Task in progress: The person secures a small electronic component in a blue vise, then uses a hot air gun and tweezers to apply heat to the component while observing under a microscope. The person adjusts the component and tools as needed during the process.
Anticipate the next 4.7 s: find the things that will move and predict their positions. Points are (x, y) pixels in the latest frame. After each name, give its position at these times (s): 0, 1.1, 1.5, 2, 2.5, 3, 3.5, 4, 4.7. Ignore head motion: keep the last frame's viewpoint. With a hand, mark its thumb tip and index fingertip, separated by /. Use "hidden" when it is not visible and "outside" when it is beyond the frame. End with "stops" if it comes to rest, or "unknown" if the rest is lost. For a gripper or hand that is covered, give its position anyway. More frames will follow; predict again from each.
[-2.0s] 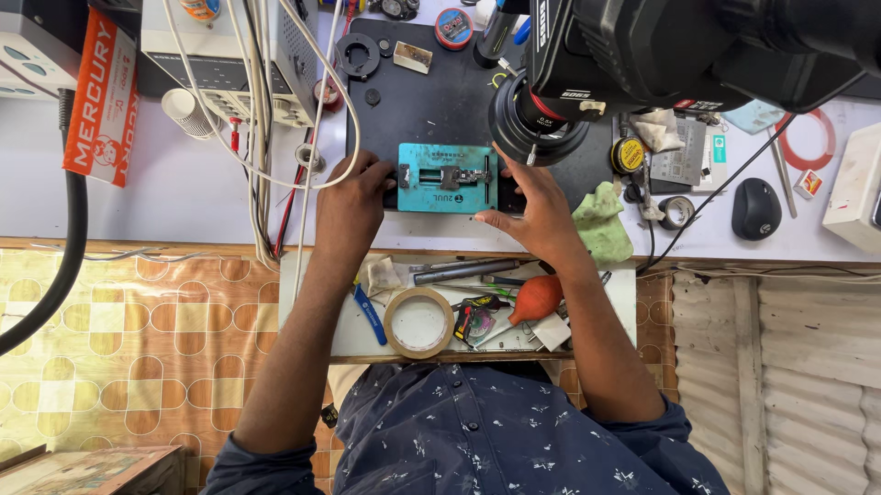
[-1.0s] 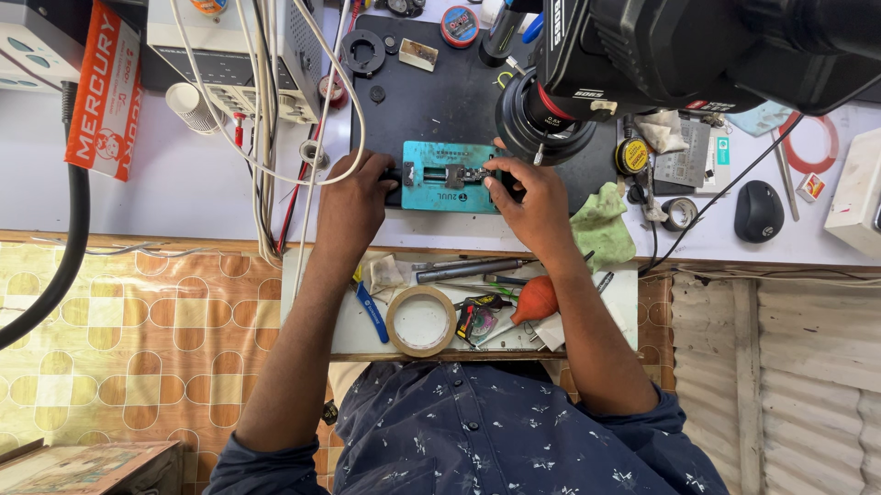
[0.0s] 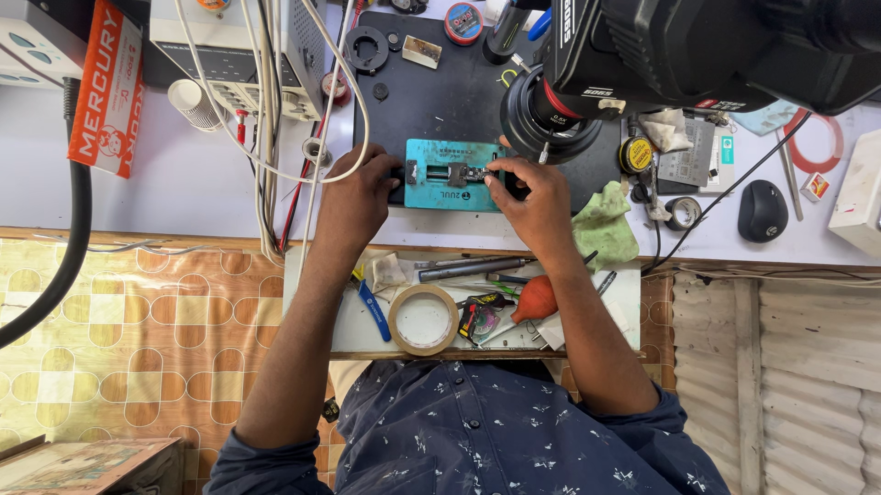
left hand: (395, 182)/(400, 164) (395, 176)/(398, 163) (388, 187)/(393, 159) (251, 205)/(244, 215) (149, 67)/(154, 92) outside outside outside (348, 233)/(357, 212)
right hand: (486, 181)/(491, 168) (486, 182)/(489, 168) (513, 168)/(512, 156) (559, 218)/(558, 204) (545, 234)/(547, 222) (562, 234)/(564, 224) (614, 250)/(611, 239) (612, 253)/(608, 241) (465, 225)/(494, 121)

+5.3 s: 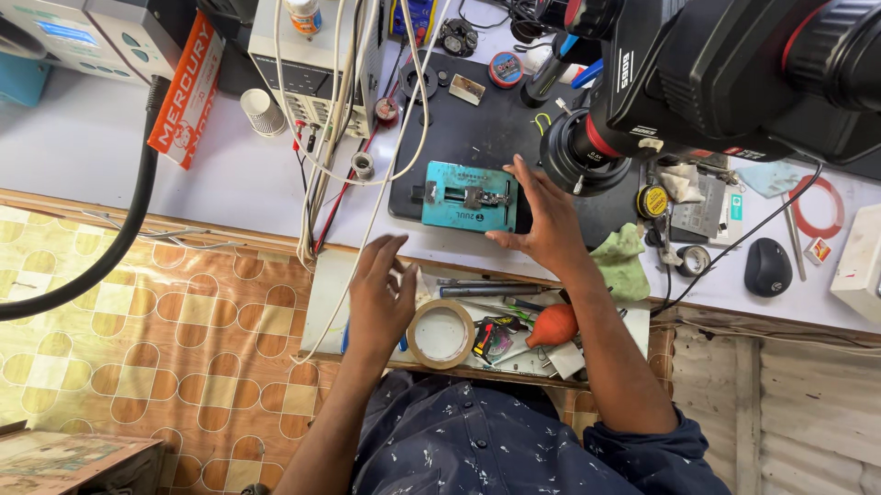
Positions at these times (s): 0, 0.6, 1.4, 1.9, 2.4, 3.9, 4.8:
hot air gun: hidden hidden hidden hidden (200, 266) (259, 341) (276, 315)
left hand: (411, 267)/(405, 238) (433, 233)/(427, 204) unknown
right hand: (484, 243)/(520, 156) (487, 234)/(525, 154) (617, 262)/(617, 254) (583, 293)/(584, 282) (644, 289)/(647, 280) (590, 279)/(580, 275) (865, 169)/(849, 178)

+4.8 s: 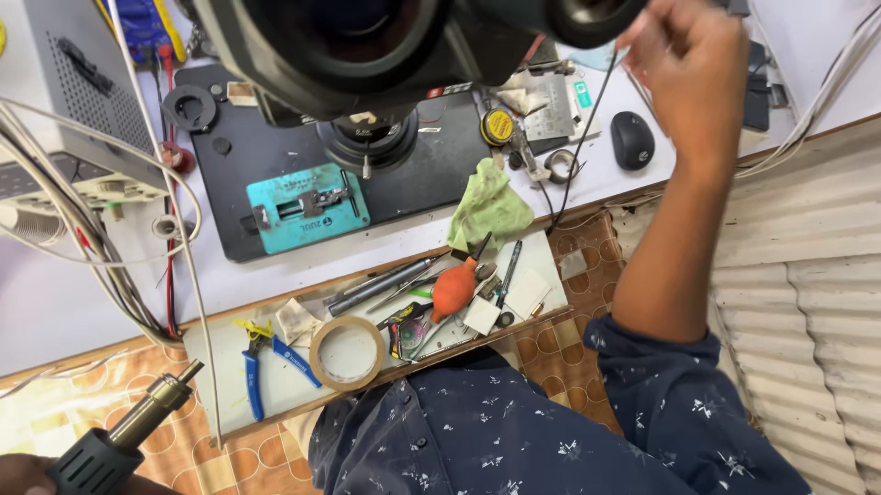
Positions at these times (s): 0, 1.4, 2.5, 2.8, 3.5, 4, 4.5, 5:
hot air gun: (99, 461) (69, 480) outside (17, 482) (35, 432) (114, 335) (117, 311) (156, 233)
long metal tweezers: (644, 94) (641, 90) hidden hidden (432, 172) (394, 184) stops
left hand: outside/(10, 489) outside outside outside (18, 404)/(59, 406) (131, 280)/(132, 310) (129, 258)/(138, 286) (171, 179)/(188, 202)
right hand: (622, 33)/(616, 47) (640, 94)/(660, 83) (626, 81)/(627, 73) unknown

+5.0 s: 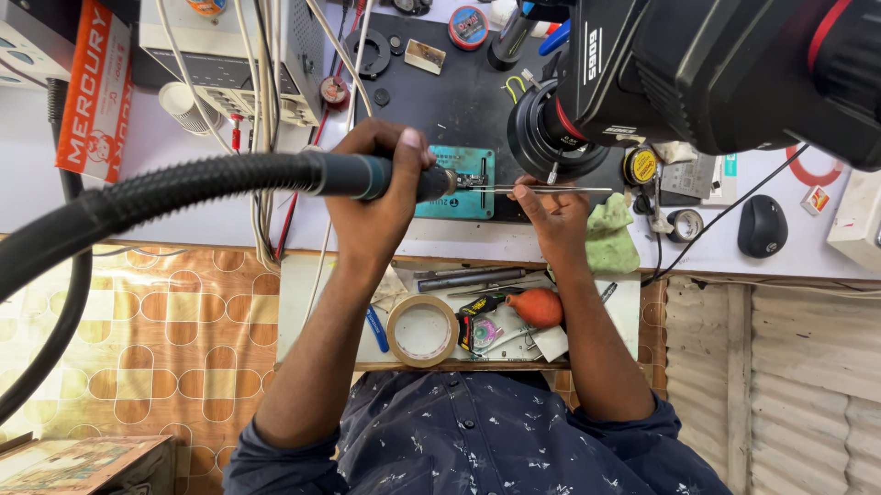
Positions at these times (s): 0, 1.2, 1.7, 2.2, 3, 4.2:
hot air gun: (379, 177) (381, 163) (382, 173) (402, 150) (398, 155) (402, 162)
left hand: (415, 133)/(415, 157) (421, 114)/(420, 146) (418, 123)/(421, 150) (442, 109)/(437, 140) (434, 114)/(432, 145) (437, 117)/(437, 145)

